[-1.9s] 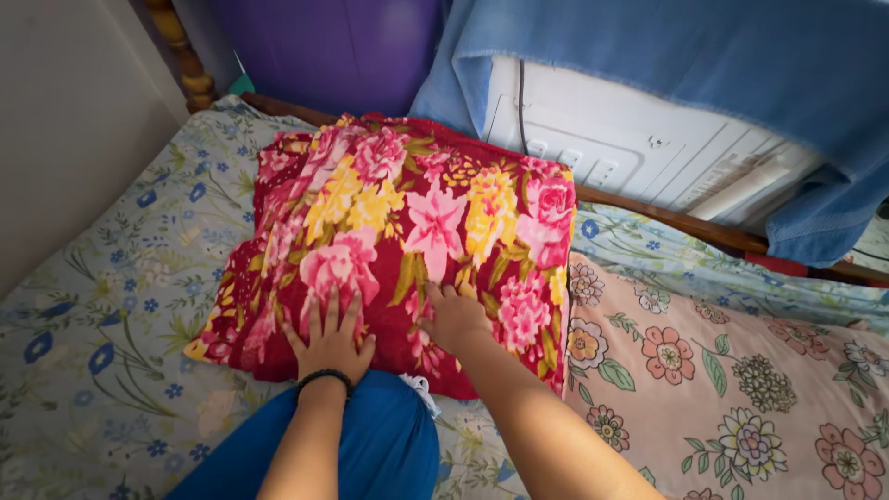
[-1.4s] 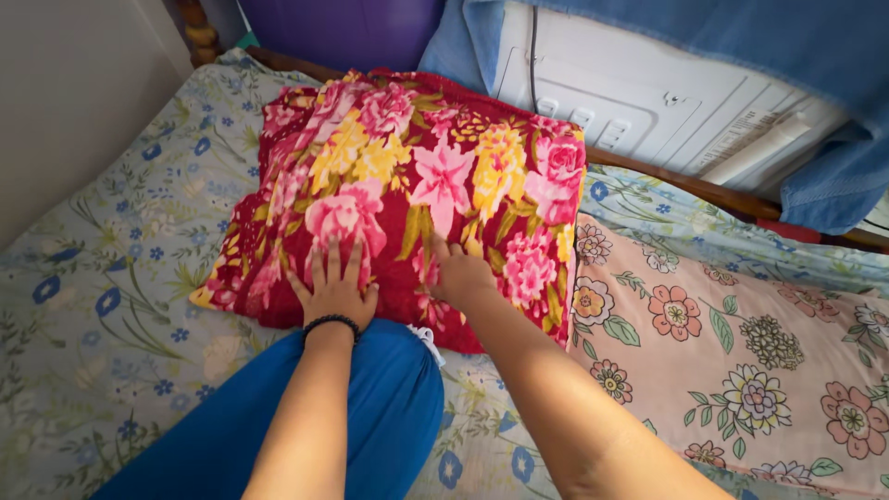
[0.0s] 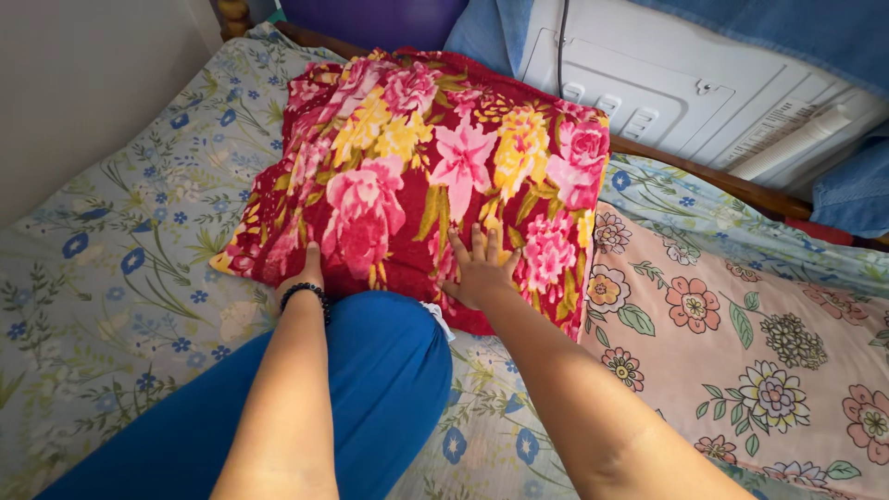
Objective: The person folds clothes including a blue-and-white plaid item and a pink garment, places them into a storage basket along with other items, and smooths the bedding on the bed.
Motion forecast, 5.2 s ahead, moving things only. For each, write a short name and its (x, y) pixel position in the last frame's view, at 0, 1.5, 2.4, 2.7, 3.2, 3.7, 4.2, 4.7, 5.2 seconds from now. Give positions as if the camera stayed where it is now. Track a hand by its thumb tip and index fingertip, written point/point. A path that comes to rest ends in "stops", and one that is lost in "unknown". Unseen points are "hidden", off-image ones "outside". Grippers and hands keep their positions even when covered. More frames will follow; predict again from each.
blue bolster pillow: (236, 424) (236, 424) outside outside outside outside outside outside outside
left hand: (312, 247)/(278, 301) (339, 267)/(294, 247) outside outside outside outside outside outside (164, 309)/(108, 264)
right hand: (438, 285)/(453, 231) (441, 335)/(458, 280) (300, 339)/(358, 300) (264, 292)/(284, 282) (50, 123)/(74, 112) outside outside outside (182, 298)/(198, 244)

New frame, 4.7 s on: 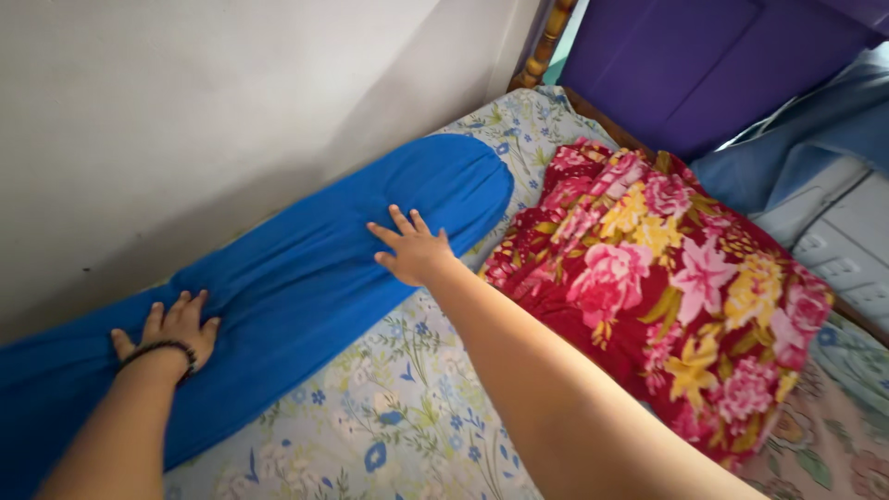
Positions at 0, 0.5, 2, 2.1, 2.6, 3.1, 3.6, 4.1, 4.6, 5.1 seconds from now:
blue bolster pillow: (257, 312) (274, 306) hidden hidden hidden hidden hidden hidden hidden hidden
left hand: (216, 314)/(200, 288) (533, 311)/(507, 266) outside outside outside unknown
right hand: (381, 258)/(375, 227) (555, 312)/(563, 277) outside outside outside outside unknown

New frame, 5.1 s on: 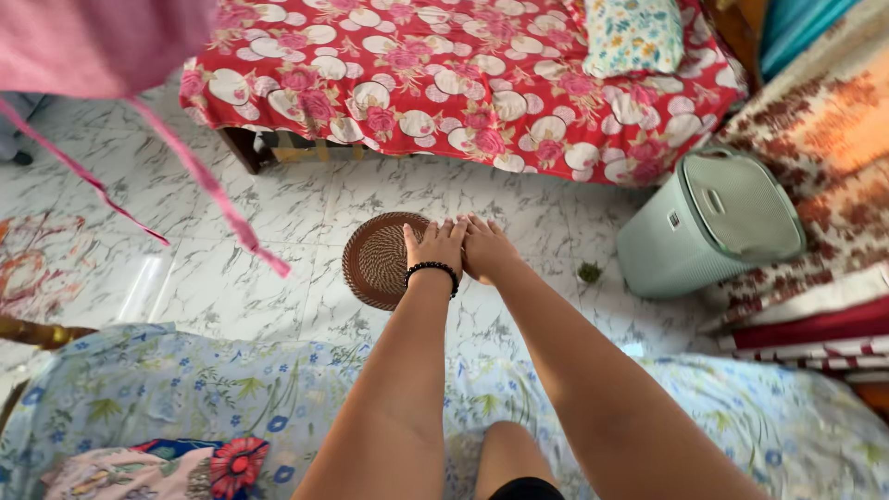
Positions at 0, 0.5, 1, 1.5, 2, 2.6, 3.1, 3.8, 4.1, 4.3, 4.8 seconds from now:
left hand: (451, 252)/(461, 217) (469, 216)/(466, 178) (445, 207)/(442, 161) (389, 187)/(389, 146) (356, 196)/(359, 155) (405, 162)/(397, 131) (475, 123)/(471, 99) (525, 130)/(530, 102) (592, 144)/(606, 124) (615, 161)/(635, 148) (616, 209)/(637, 202)
right hand: (459, 252)/(458, 222) (468, 220)/(458, 191) (447, 205)/(436, 171) (390, 175)/(386, 154) (364, 190)/(362, 162) (409, 172)/(396, 148) (472, 130)/(467, 114) (530, 133)/(536, 112) (603, 155)/(622, 138) (636, 183)/(659, 168) (620, 237)/(643, 227)

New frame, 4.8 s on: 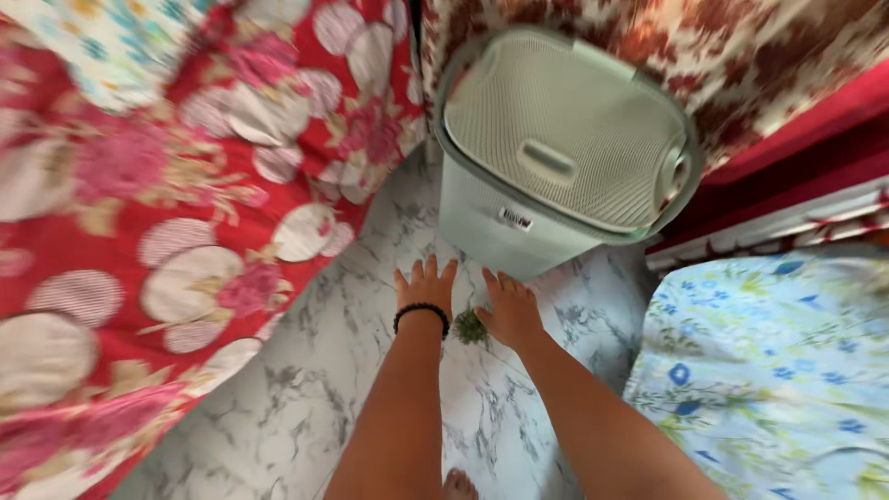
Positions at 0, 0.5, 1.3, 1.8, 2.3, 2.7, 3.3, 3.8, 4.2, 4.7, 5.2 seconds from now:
small potted green plant: (469, 326) (463, 323) (494, 231) (552, 95) (587, 96) (578, 103) (578, 90) (578, 90) (578, 90) (578, 90) hidden
left hand: (438, 302)/(451, 256) (444, 310)/(459, 277) (492, 261)/(492, 213) (530, 133)/(528, 88) (564, 125)/(568, 96) (546, 133)/(574, 89) (468, 113)/(450, 95) (460, 128)/(452, 102) (533, 118)/(534, 75) (839, 314)/(882, 278) outside
right hand: (480, 314)/(489, 270) (462, 342)/(469, 296) (489, 254)/(502, 203) (542, 148)/(582, 69) (582, 118)/(602, 101) (572, 125)/(601, 113) (580, 165)/(617, 153) (587, 188)/(620, 170) (644, 290)/(693, 278) outside outside

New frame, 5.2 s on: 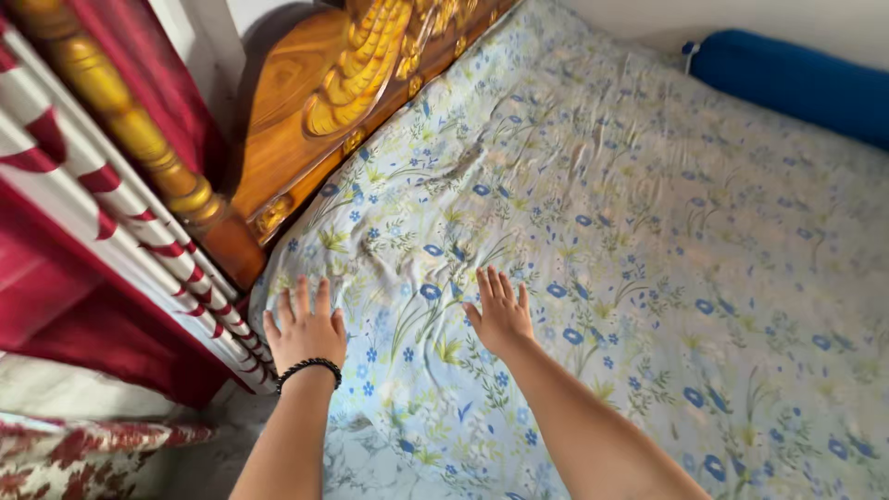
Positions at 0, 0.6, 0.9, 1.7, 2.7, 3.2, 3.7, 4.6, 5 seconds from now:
light blue floral bedsheet: (611, 250) (611, 250) (505, 191) (527, 200) (624, 277) (637, 300) (644, 280) (659, 312) (653, 300)
left hand: (337, 312)/(322, 281) (306, 255)/(267, 247) (282, 258)/(277, 265) (247, 267)/(248, 276) (452, 365)/(425, 341) (449, 411)/(430, 394) (467, 414)/(454, 404) (569, 362)/(583, 331) (543, 408)/(556, 371)
right hand: (466, 308)/(482, 272) (382, 215)/(399, 193) (370, 202)/(382, 205) (347, 206)/(348, 202) (660, 481)/outside outside outside (645, 425)/(667, 398) (609, 438)/(614, 434)

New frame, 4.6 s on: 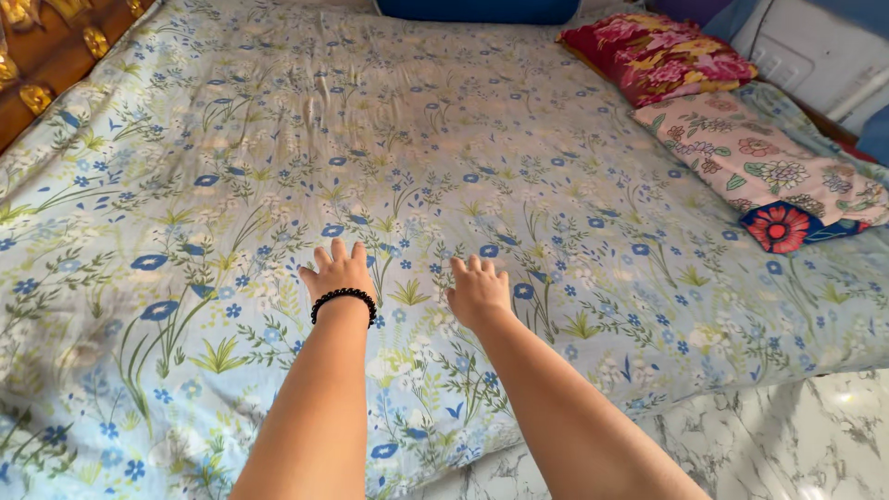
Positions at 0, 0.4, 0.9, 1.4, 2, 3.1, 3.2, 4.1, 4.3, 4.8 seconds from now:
light blue floral bedsheet: (403, 187) (403, 185) (410, 163) (436, 137) (430, 191) stops
left hand: (357, 283)/(355, 247) (374, 345)/(372, 305) (362, 345)/(371, 312) (375, 346)/(377, 312) (512, 310)/(497, 259) (631, 357)/(619, 304) (619, 352)/(616, 306) (633, 332)/(607, 298) (639, 276)/(628, 247) (685, 276)/(662, 244)
right hand: (450, 292)/(454, 258) (443, 329)/(447, 322) (454, 343)/(445, 323) (490, 349)/(481, 322) (601, 306)/(583, 269) (675, 334)/(667, 314) (678, 332)/(667, 315) (685, 324)/(670, 309) (710, 277)/(698, 260) (719, 268)/(708, 251)

